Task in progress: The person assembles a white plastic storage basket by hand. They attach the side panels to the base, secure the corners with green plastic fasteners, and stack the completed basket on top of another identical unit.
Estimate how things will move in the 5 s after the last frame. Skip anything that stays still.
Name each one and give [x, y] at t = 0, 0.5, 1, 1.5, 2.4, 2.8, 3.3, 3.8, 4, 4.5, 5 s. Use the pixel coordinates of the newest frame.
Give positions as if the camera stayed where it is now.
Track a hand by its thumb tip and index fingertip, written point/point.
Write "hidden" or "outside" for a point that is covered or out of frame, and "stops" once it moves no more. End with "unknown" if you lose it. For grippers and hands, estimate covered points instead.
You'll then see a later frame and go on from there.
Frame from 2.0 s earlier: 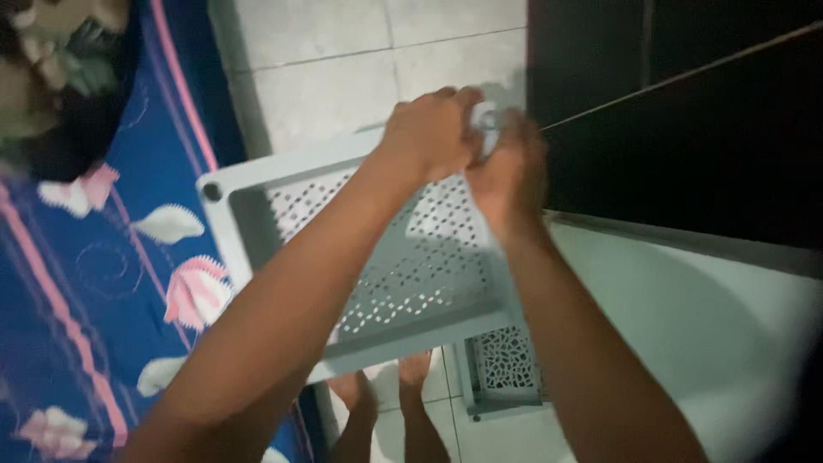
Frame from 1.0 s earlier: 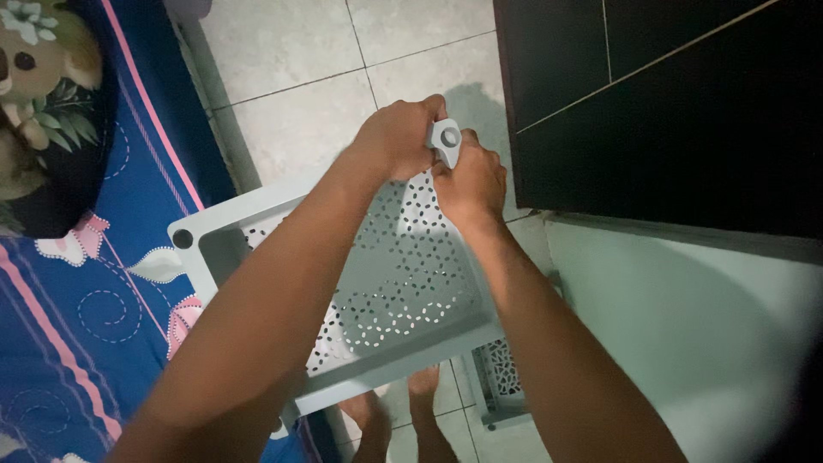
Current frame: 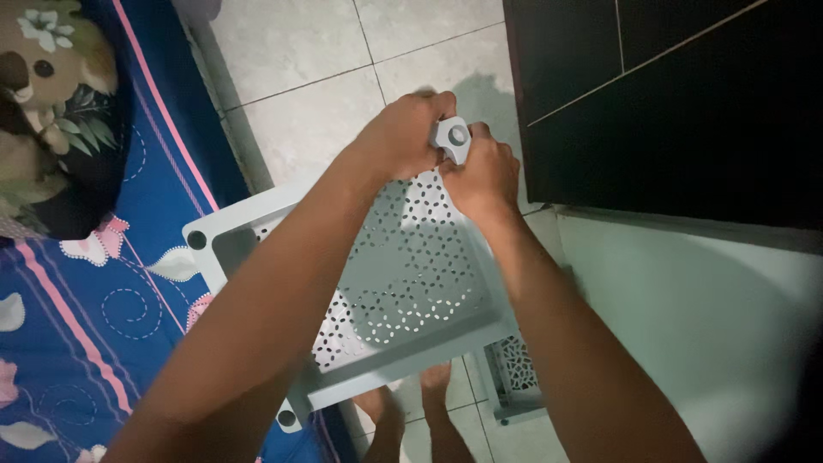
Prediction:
white perforated plastic basket tray: [366, 268] [367, 272] [351, 279] [351, 279] [363, 306] [355, 303] [338, 303] [333, 293] stops
left hand: [440, 161]/[442, 130] [441, 160]/[444, 125] [414, 154]/[435, 94] [486, 353]/[509, 328] [476, 349]/[501, 325] [479, 349]/[497, 328] [476, 368]/[507, 331] [246, 342]/[201, 327] [255, 342]/[228, 333] [234, 340]/[220, 333] [238, 345]/[208, 336]
right hand: [445, 160]/[466, 137] [442, 163]/[465, 134] [448, 207]/[487, 163] [503, 338]/[511, 295] [452, 309]/[467, 293] [456, 301]/[468, 290] [465, 327]/[473, 294] [446, 285]/[472, 263] [459, 272]/[489, 240] [465, 275]/[493, 244] [462, 275]/[487, 240]

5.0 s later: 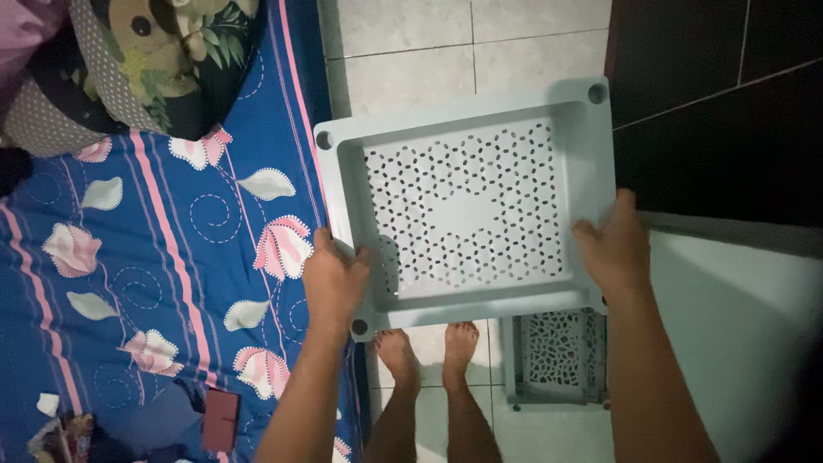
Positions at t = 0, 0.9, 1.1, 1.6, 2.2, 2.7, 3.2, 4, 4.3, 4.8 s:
white perforated plastic basket tray: [463, 213] [515, 252] [557, 298] [587, 358] [583, 337] [578, 337] [562, 334] stops
left hand: [366, 251]/[339, 240] [419, 237]/[397, 218] [476, 256]/[462, 224] [550, 299]/[551, 274] [549, 287]/[556, 267] [546, 296]/[555, 267] [557, 331]/[557, 286] [424, 313]/[415, 270] [369, 295]/[360, 264] [411, 267]/[405, 236]
right hand: [580, 222]/[606, 196] [593, 318]/[620, 314] [604, 378]/[623, 383] [603, 428]/[608, 433] [586, 404]/[587, 406] [581, 403]/[601, 405] [584, 402]/[611, 403] [553, 313]/[584, 294] [482, 276]/[504, 251] [443, 230]/[454, 206]

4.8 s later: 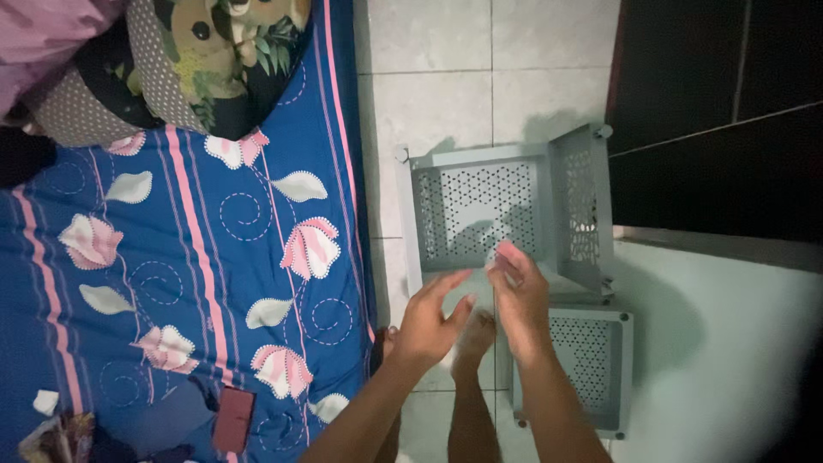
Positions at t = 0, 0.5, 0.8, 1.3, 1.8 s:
left hand: [470, 301]/[465, 273] [518, 233]/[514, 209] [524, 201]/[526, 172] [521, 192]/[523, 157] [519, 181]/[516, 154]
right hand: [493, 269]/[502, 247] [546, 205]/[555, 186] [554, 167]/[592, 127] [551, 147]/[569, 150] [543, 158]/[560, 148]

